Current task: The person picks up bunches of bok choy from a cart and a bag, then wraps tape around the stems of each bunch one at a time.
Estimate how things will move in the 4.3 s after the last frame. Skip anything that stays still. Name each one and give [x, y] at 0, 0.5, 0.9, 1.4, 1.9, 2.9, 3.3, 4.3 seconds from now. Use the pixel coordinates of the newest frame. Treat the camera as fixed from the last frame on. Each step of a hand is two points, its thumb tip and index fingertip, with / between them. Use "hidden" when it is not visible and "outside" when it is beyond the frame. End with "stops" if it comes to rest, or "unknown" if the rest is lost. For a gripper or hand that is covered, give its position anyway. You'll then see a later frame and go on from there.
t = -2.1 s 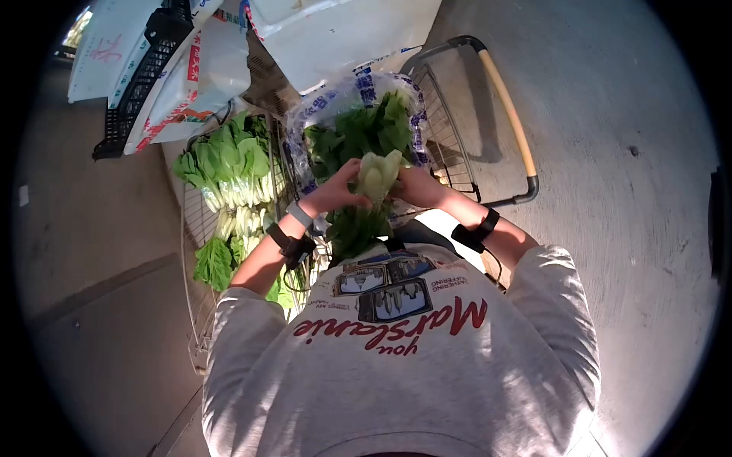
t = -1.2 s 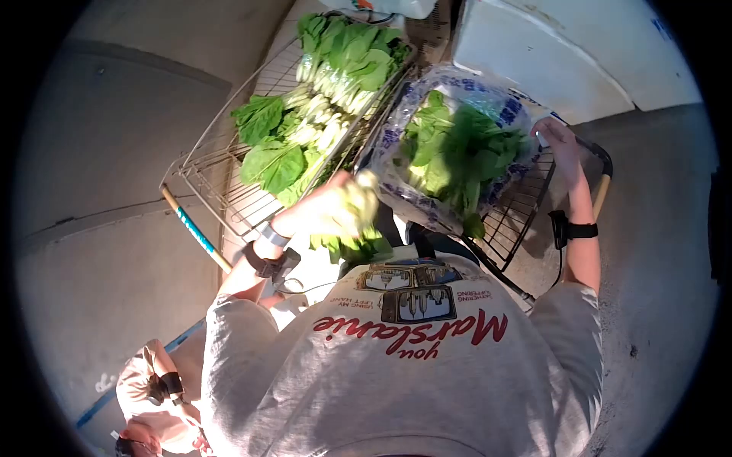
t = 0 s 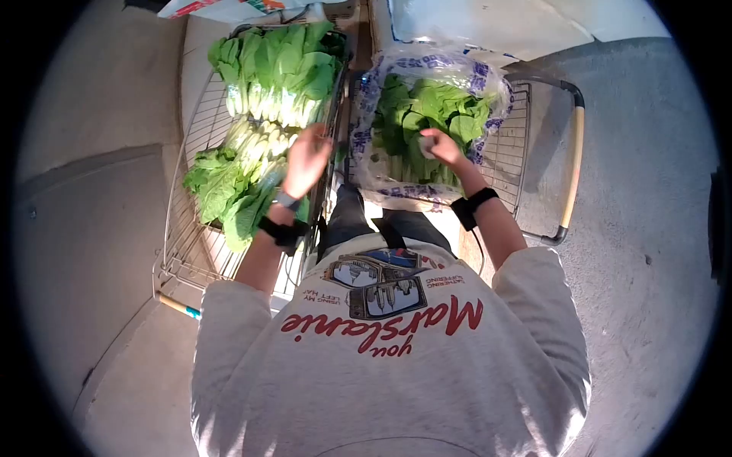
white tape roll: [427, 145] [374, 112] stops
bunch of bok choy: hidden [416, 144] [416, 144] [416, 144] [434, 146] [420, 148] [419, 171] [369, 165]
left hand: [340, 143]/[333, 130] [394, 190]/[398, 188] [396, 191]/[401, 189] [401, 198]/[406, 192] [415, 194]/[410, 190] [435, 129]/[425, 113] [417, 130]/[431, 134] [364, 136]/[362, 133]
right hand: [422, 142]/[416, 122] [418, 177]/[403, 174] [424, 179]/[409, 175] [456, 173]/[431, 167] [478, 165]/[452, 156] [431, 114]/[434, 86] [435, 126]/[434, 109] [409, 144]/[393, 121]

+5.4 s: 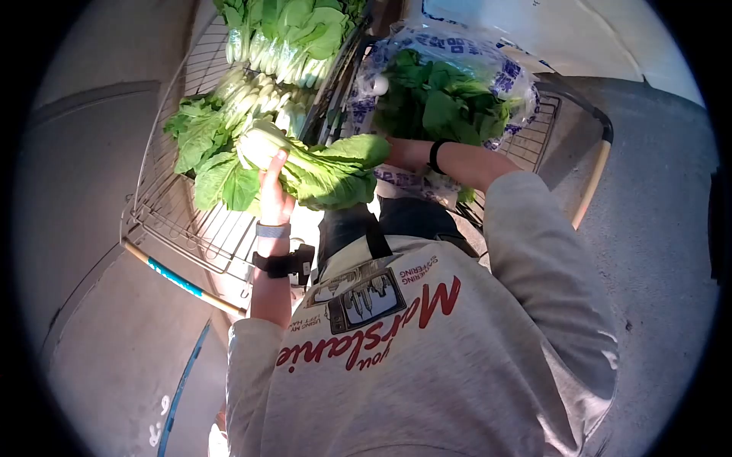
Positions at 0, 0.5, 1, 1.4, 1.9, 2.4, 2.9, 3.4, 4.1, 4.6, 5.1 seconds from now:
bunch of bok choy: [309, 166] [308, 166] [314, 175] [335, 150] [401, 152] [410, 141] [406, 122] [400, 118] [420, 159] [400, 160] [384, 143]
left hand: [283, 150]/[279, 134] [279, 153]/[276, 138] [282, 160]/[282, 147] [346, 141]/[338, 116] [392, 103]/[414, 101] [415, 93]/[424, 93] [398, 112]/[393, 80] [408, 143]/[412, 83] [419, 161]/[418, 84] [423, 151]/[419, 103] [386, 99]/[383, 86]
right hand: [398, 160]/[380, 156] [428, 160]/[411, 155] [436, 158]/[420, 153] [410, 139]/[401, 98] [415, 92]/[424, 78] [434, 79]/[438, 81] [521, 89]/[509, 81] [399, 108]/[445, 73] [435, 124]/[454, 85] [416, 104]/[444, 69] [387, 126]/[419, 89]

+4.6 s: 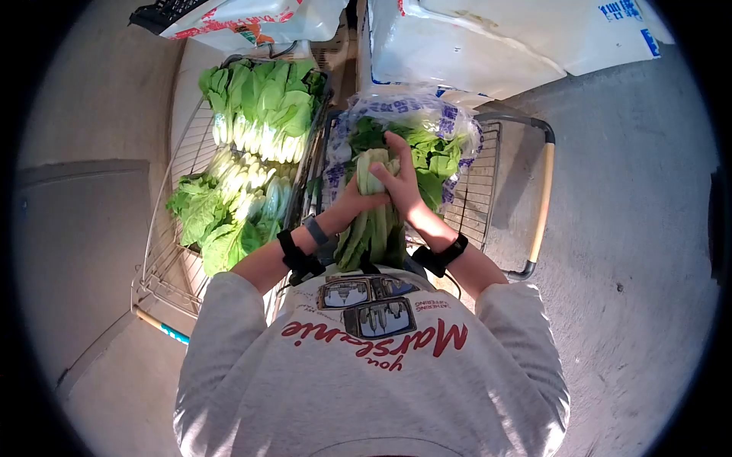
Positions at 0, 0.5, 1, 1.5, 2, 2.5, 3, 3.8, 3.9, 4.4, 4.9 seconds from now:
white tape roll: hidden hidden hidden hidden [366, 153] [534, 191] [536, 225] [516, 218] [523, 220] [504, 216] [461, 207]
bunch of bok choy: [372, 208] [357, 198] [338, 203] [257, 229] [262, 247] [417, 210] [456, 217] [456, 211] [447, 209] [442, 204] [423, 207]
left hand: [387, 197]/[379, 161] [353, 163]/[349, 153] [340, 182]/[341, 171] [229, 220]/[246, 193] [237, 242]/[253, 205] [405, 190]/[439, 161] [452, 187]/[475, 165] [465, 194]/[483, 164] [453, 190]/[469, 161] [458, 182]/[460, 161] [446, 190]/[436, 146]
right hand: [374, 163]/[391, 131] [357, 184]/[377, 150] [349, 197]/[354, 154] [361, 155]/[362, 142] [371, 138]/[371, 134] [528, 221]/[571, 163] [534, 244]/[561, 192] [544, 208]/[540, 205] [547, 206]/[540, 198] [510, 215]/[516, 178] [454, 192]/[467, 172]

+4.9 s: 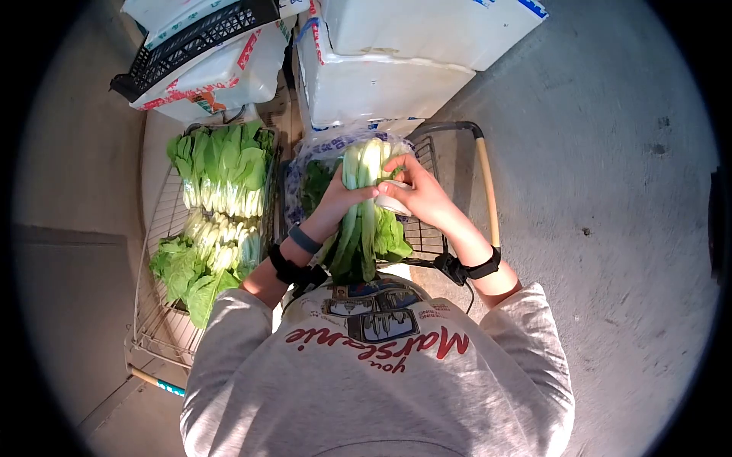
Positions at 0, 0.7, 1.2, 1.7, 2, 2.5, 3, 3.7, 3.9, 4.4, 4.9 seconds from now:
white tape roll: [393, 197] [409, 194] [399, 210] [385, 209] [396, 210] [394, 211] [364, 210] [385, 216] [391, 221] [382, 213] [377, 208]
bunch of bok choy: [364, 208] [368, 210] [367, 212] [343, 221] [344, 221] [344, 217] [339, 226] [338, 232] [338, 235] [356, 241] [343, 249]
left hand: [376, 186]/[363, 158] [366, 184]/[366, 170] [368, 190]/[368, 167] [353, 212]/[352, 182] [340, 201]/[344, 191] [328, 188]/[347, 182] [327, 195]/[340, 182] [332, 213]/[341, 188] [334, 219]/[344, 196] [370, 241]/[377, 195] [365, 263]/[367, 239]
right hand: [383, 185]/[390, 168] [413, 183]/[408, 169] [404, 218]/[387, 177] [391, 214]/[384, 193] [393, 206]/[390, 206] [383, 206]/[380, 207] [356, 214]/[355, 205] [372, 221]/[365, 208] [395, 229]/[377, 198] [371, 241]/[357, 229] [386, 198]/[382, 195]

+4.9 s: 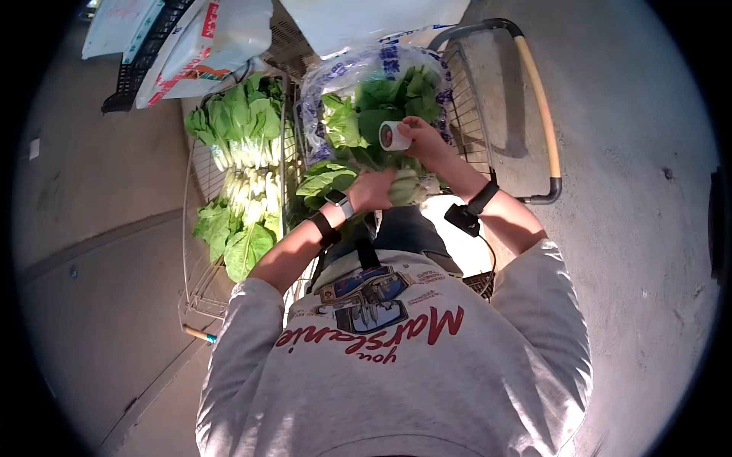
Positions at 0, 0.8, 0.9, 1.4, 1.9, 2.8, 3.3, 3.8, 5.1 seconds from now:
white tape roll: [395, 136] [394, 137] [389, 146] [423, 143] [409, 153] [420, 150] [377, 183] [307, 239] [323, 192]
bunch of bok choy: [366, 186] [370, 173] [366, 173] [375, 145] [398, 201] [389, 169] [337, 234] [304, 244] [318, 270]
left hand: [393, 201]/[394, 172] [394, 175]/[381, 145] [392, 171]/[376, 138] [381, 141]/[369, 97] [415, 204]/[417, 166] [398, 166]/[399, 157] [337, 248]/[352, 209] [316, 257]/[320, 219] [322, 282]/[328, 251]
right hand: [401, 122]/[401, 118] [395, 140]/[398, 113] [392, 151]/[391, 120] [421, 158]/[417, 102] [417, 165]/[396, 136] [421, 152]/[418, 115] [395, 191]/[371, 139] [319, 235]/[296, 186] [338, 212]/[311, 153]

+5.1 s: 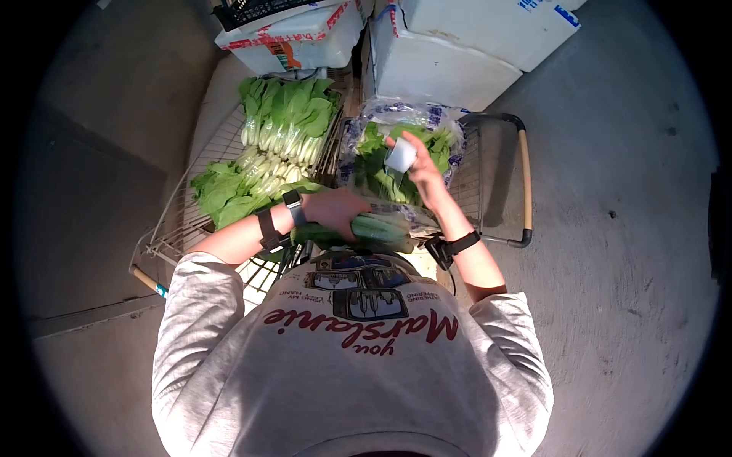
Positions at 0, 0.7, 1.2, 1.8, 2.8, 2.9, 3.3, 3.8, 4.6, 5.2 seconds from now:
white tape roll: [401, 155] [386, 216] [378, 181] [389, 142] [454, 136] [456, 140] [459, 135] [425, 155] [395, 174] [363, 181]
bunch of bok choy: [355, 226] [350, 201] [350, 226] [377, 194] [411, 154] [409, 149] [413, 150] [373, 168] [236, 200] [236, 200]
left hand: [355, 237]/[369, 213] [353, 209]/[363, 181] [347, 239]/[366, 215] [382, 199]/[405, 174] [422, 135]/[424, 128] [420, 132]/[423, 124] [415, 148]/[429, 126] [387, 165]/[378, 136] [321, 163]/[317, 149] [393, 213]/[392, 208]
right hand: [409, 171]/[404, 128] [397, 228]/[387, 218] [386, 170]/[364, 169] [391, 155]/[385, 115] [454, 144]/[450, 120] [455, 147]/[446, 118] [463, 148]/[441, 123] [383, 161]/[369, 146] [378, 162]/[388, 161] [407, 208]/[398, 208]

